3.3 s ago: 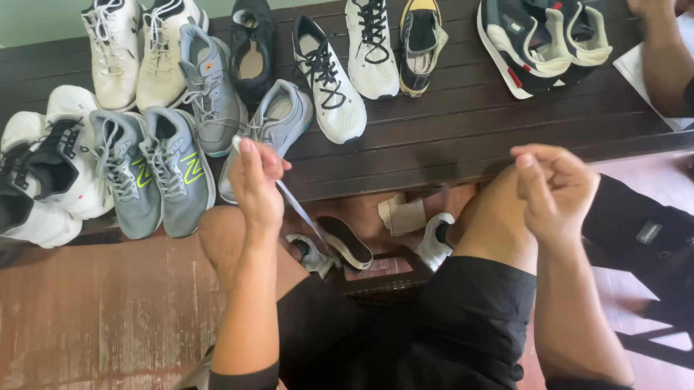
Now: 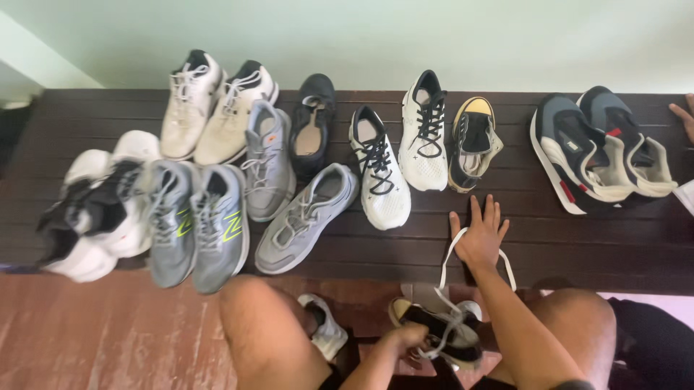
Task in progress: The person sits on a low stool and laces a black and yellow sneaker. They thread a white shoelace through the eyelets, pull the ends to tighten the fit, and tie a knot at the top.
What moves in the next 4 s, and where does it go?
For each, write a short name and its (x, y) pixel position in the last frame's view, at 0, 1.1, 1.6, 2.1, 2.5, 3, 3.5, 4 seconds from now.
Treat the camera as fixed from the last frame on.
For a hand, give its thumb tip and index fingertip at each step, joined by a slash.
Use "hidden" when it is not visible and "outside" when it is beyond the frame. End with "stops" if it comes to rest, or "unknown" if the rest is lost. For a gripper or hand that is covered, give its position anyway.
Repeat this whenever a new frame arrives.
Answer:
black and yellow sneaker: (436, 330) (429, 271) (414, 251) (389, 287) (417, 289) (419, 279) stops
white shoelace: (447, 271) (418, 215) (320, 328) (373, 326) (400, 338) (430, 328) (358, 304) (360, 330)
left hand: (426, 333)/(430, 345) (369, 227)/(375, 207) (176, 326)/(170, 310) (361, 308)/(351, 292) (401, 317)/(383, 283) (412, 333)/(402, 342) (310, 321)/(316, 323) (352, 364)/(351, 362)
right hand: (454, 214)/(473, 198) (425, 336)/(421, 318) (399, 294)/(395, 291) (384, 329)/(381, 326) (397, 327)/(394, 332) (451, 330)/(445, 319) (446, 314)/(446, 305) (414, 324)/(411, 319)

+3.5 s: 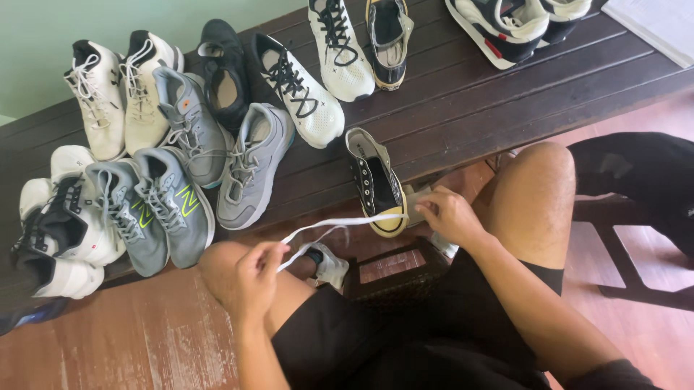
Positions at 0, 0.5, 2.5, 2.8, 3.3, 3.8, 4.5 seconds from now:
black and yellow sneaker: (376, 182) (376, 182) (376, 182) (376, 182) (372, 184) (370, 180) (359, 184)
white shoelace: (331, 223) (325, 239) (272, 259) (300, 251) (304, 246) (310, 237) (304, 247)
left hand: (286, 246)/(294, 248) (303, 259)/(307, 259) unknown
right hand: (417, 210)/(416, 203) (385, 225)/(383, 223) (431, 186)/(428, 177) (397, 191)/(399, 186) (400, 193)/(404, 189) (397, 200)/(401, 195) (375, 199)/(378, 193)

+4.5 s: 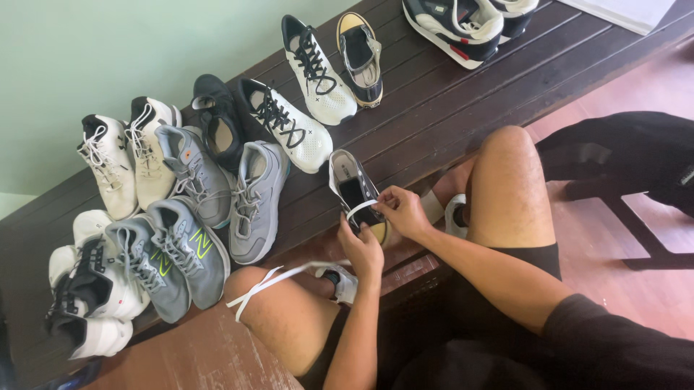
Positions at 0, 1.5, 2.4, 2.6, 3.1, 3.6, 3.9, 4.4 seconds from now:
white shoelace: (317, 263) (322, 256) (317, 270) (318, 273) (296, 258) (365, 219) (371, 225) (390, 256)
left hand: (362, 222)/(342, 213) (364, 230)/(386, 209) (365, 207)/(365, 208) (350, 208)/(351, 207) (321, 290)/(316, 277) (367, 228)/(348, 216) (365, 224)/(353, 214) (400, 224)/(386, 208)
right hand: (376, 206)/(378, 200) (385, 202)/(383, 196) (376, 219)/(367, 192) (373, 224)/(366, 201) (376, 215)/(369, 217) (373, 207)/(373, 212) (364, 207)/(361, 211) (368, 237)/(364, 240)

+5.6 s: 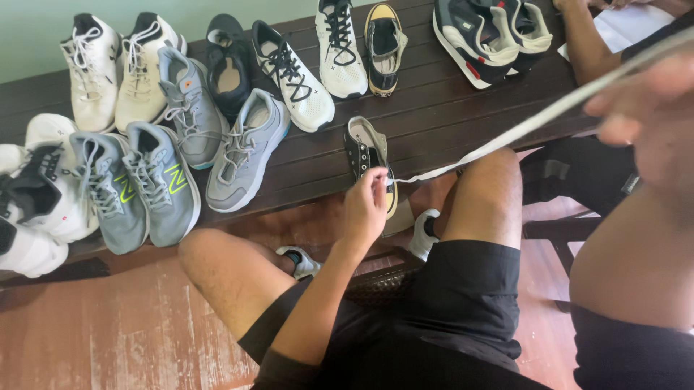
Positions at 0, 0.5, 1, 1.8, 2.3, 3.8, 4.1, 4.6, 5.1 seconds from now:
black and yellow sneaker: (370, 165) (467, 214) (467, 214) (371, 164) (352, 170) (347, 175) (344, 169) stops
white shoelace: (510, 135) (538, 65) (539, 107) (413, 154) (402, 156) (389, 166) (386, 168) (412, 157) (399, 154)
left hand: (383, 180)/(386, 172) outside unknown
right hand: outside/(660, 84) outside outside (373, 177)/(372, 164) (354, 193)/(350, 174) (350, 199)/(345, 187) (347, 190)/(335, 175) (527, 113)/(533, 102) (371, 172)/(363, 166)

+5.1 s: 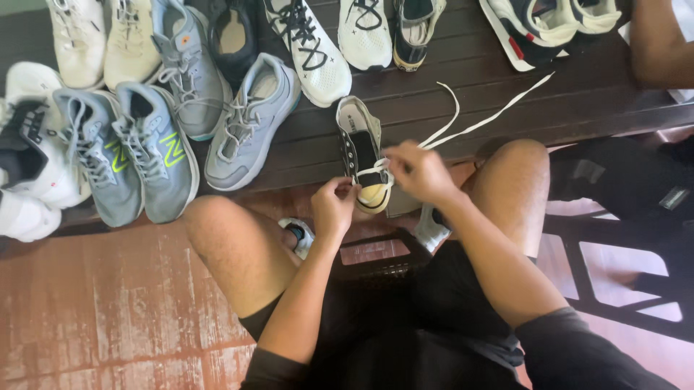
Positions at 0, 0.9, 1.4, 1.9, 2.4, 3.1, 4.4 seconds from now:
white shoelace: (423, 145) (421, 148) (417, 148) (421, 148) (419, 148) (418, 150) (377, 172)
left hand: (360, 186)/(353, 182) (341, 181)/(342, 169) (339, 183)/(338, 177) (355, 189)/(346, 180) (348, 192)/(341, 197) (342, 184)/(338, 178) (277, 172)/(288, 166)

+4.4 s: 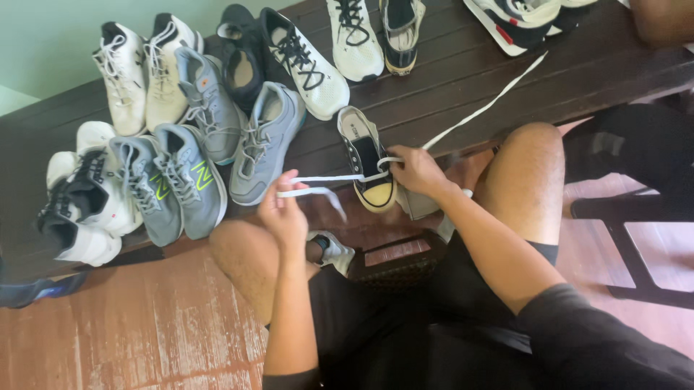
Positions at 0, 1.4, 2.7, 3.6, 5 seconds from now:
black and yellow sneaker: (365, 159) (367, 175) (369, 158) (367, 162) hidden
white shoelace: (380, 170) (376, 194) (390, 175) (390, 175) (310, 155)
left hand: (285, 180)/(295, 173) (42, 166)/(25, 156) (364, 186)/(369, 171) (335, 189)/(340, 177) unknown
right hand: (393, 167)/(388, 153) outside (379, 183)/(376, 154) (392, 186)/(388, 171) (330, 165)/(291, 113)

